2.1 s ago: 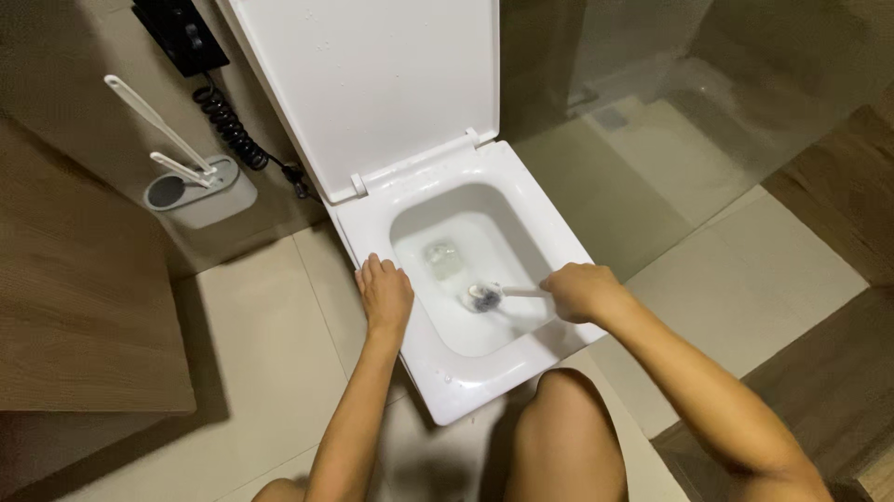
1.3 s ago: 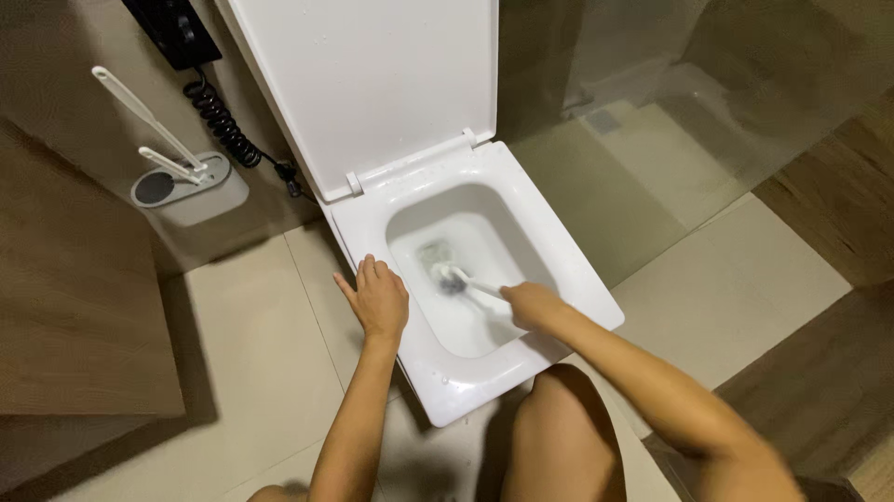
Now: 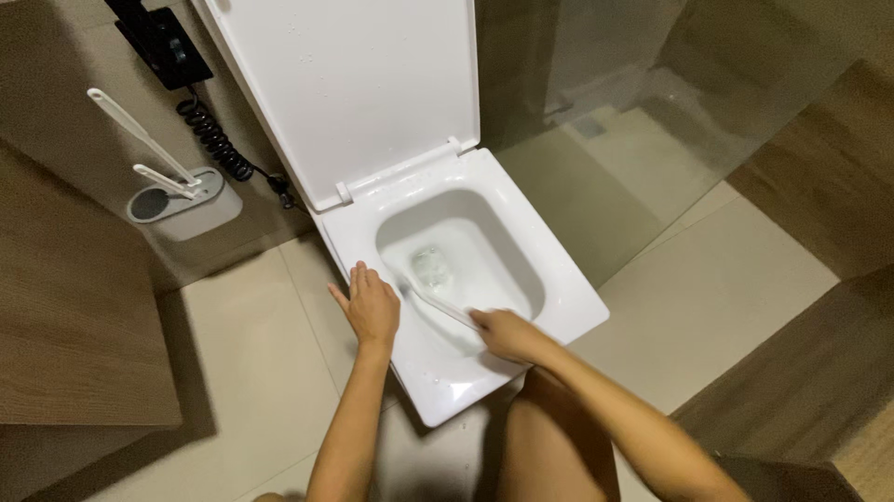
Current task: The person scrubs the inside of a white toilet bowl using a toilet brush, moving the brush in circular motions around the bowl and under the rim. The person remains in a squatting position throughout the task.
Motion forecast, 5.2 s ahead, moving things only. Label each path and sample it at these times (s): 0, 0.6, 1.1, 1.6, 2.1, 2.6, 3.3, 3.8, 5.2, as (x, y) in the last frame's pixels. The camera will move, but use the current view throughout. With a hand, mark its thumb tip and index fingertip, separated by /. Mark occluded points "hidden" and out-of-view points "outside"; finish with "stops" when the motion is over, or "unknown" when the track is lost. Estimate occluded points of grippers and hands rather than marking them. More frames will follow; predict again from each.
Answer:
white toilet brush with grey bristles: (444, 308) (463, 246) (514, 259) (535, 259) (548, 276) (539, 275) (495, 244) (485, 236) (416, 269)
right hand: (479, 328)/(468, 313) (507, 246)/(486, 234) (562, 240)/(539, 241) (571, 228)/(564, 225) (587, 237)/(576, 240) (567, 245)/(567, 242) (523, 233)/(523, 237) (522, 236)/(519, 236) (440, 289)/(431, 290)

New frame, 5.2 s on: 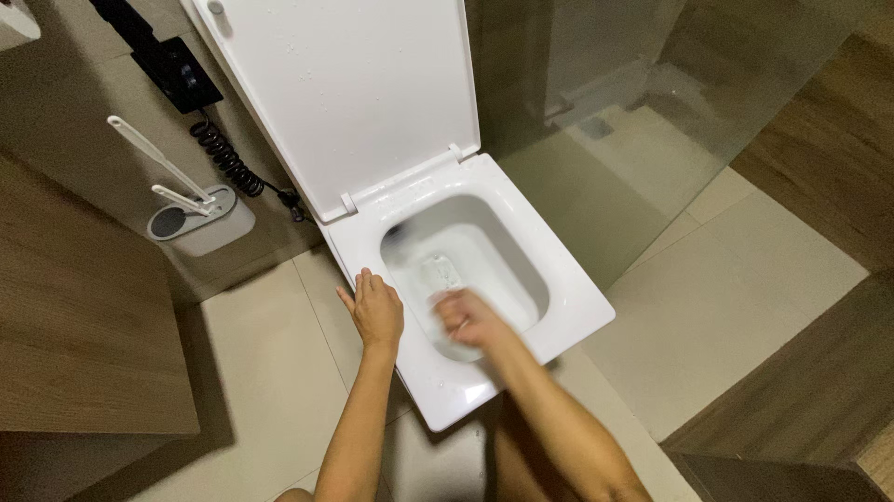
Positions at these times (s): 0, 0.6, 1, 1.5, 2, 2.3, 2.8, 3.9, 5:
white toilet brush with grey bristles: (423, 273) (410, 295) (440, 270) (419, 286) (415, 288) (474, 260) (435, 275) (486, 319) (496, 336)
right hand: (448, 293)/(439, 294) (426, 328)/(427, 333) (437, 322)/(447, 312) (420, 329)/(423, 327) (427, 323)/(427, 322) (458, 295)/(457, 300) (445, 309)/(441, 311) (544, 316)/(535, 313) (534, 320)/(563, 324)

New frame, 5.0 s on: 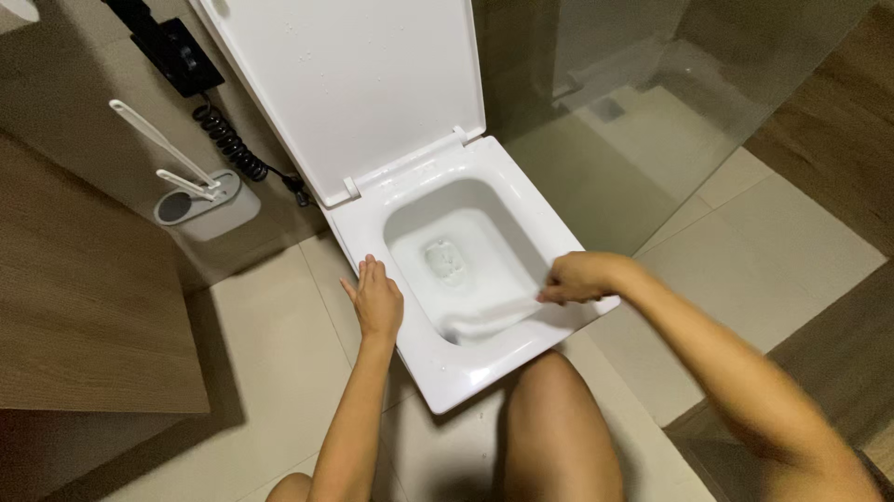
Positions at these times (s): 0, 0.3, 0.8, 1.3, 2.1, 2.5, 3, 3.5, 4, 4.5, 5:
white toilet brush with grey bristles: (500, 315) (451, 269) (478, 288) (485, 231) (450, 250) (493, 229) (473, 231) (509, 210) (507, 205) (505, 227) (509, 282)
right hand: (538, 300)/(568, 304) (473, 273)/(492, 279) (509, 299)/(519, 288) (503, 257)/(502, 268) (458, 270)/(459, 281) (496, 249)/(497, 259) (485, 252)/(485, 266) (542, 223)/(544, 226) (537, 212)/(547, 222) (543, 232)/(535, 233) (543, 267)/(546, 273)

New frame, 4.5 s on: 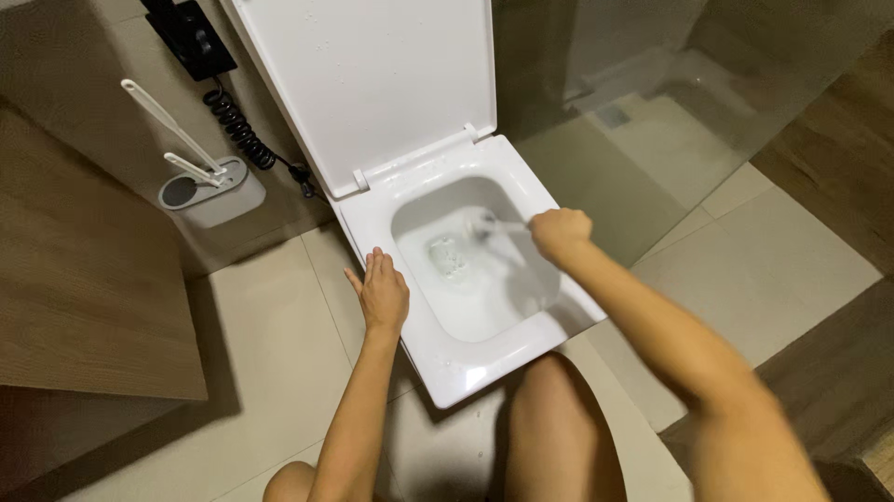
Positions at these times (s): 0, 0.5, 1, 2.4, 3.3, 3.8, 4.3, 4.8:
white toilet brush with grey bristles: (510, 227) (512, 282) (484, 274) (446, 265) (432, 266) (446, 265) (464, 287) (524, 229)
right hand: (548, 234)/(539, 235) (547, 269)/(549, 275) (515, 277)/(513, 275) (473, 281)/(472, 288) (441, 287)/(441, 289) (445, 275)/(447, 276) (467, 305)/(471, 309) (553, 221)/(562, 221)

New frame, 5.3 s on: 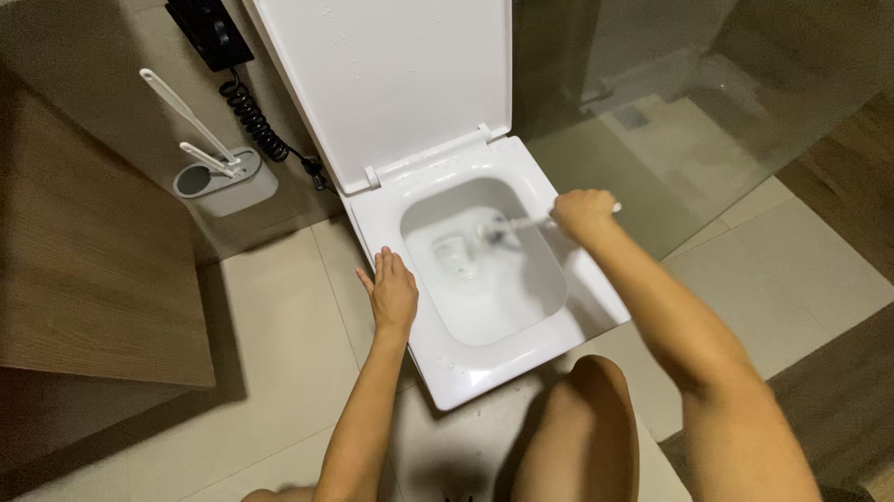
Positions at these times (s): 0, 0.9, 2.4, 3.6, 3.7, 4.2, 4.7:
white toilet brush with grey bristles: (528, 223) (485, 298) (455, 284) (439, 268) (461, 288) (436, 256) (460, 241)
right hand: (562, 217)/(567, 217) (544, 304)/(535, 303) (492, 305)/(481, 296) (470, 286)/(463, 274) (491, 303)/(481, 291) (454, 279)/(455, 270) (457, 274)/(458, 270)

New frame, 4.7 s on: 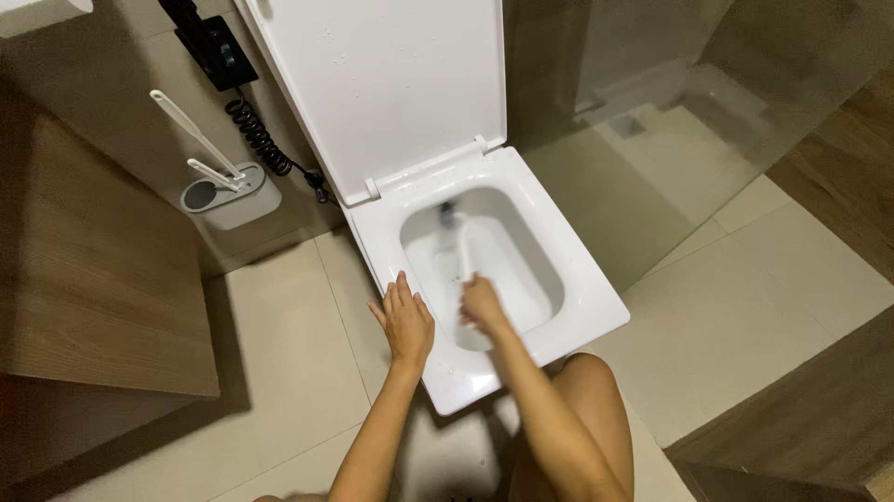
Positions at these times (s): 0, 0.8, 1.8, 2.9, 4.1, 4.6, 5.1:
white toilet brush with grey bristles: (464, 254) (447, 253) (498, 248) outside outside outside outside
white square toilet seat: (481, 276) (481, 276) (480, 272) (410, 119) outside outside outside
left hand: (418, 296)/(399, 274) (417, 298)/(402, 276) (472, 329)/(459, 335) (421, 287)/(400, 240) outside outside outside
right hand: (462, 287)/(463, 282) (461, 278)/(455, 279) (534, 269)/(526, 270) outside/(524, 12) outside outside (395, 1)/(422, 30)

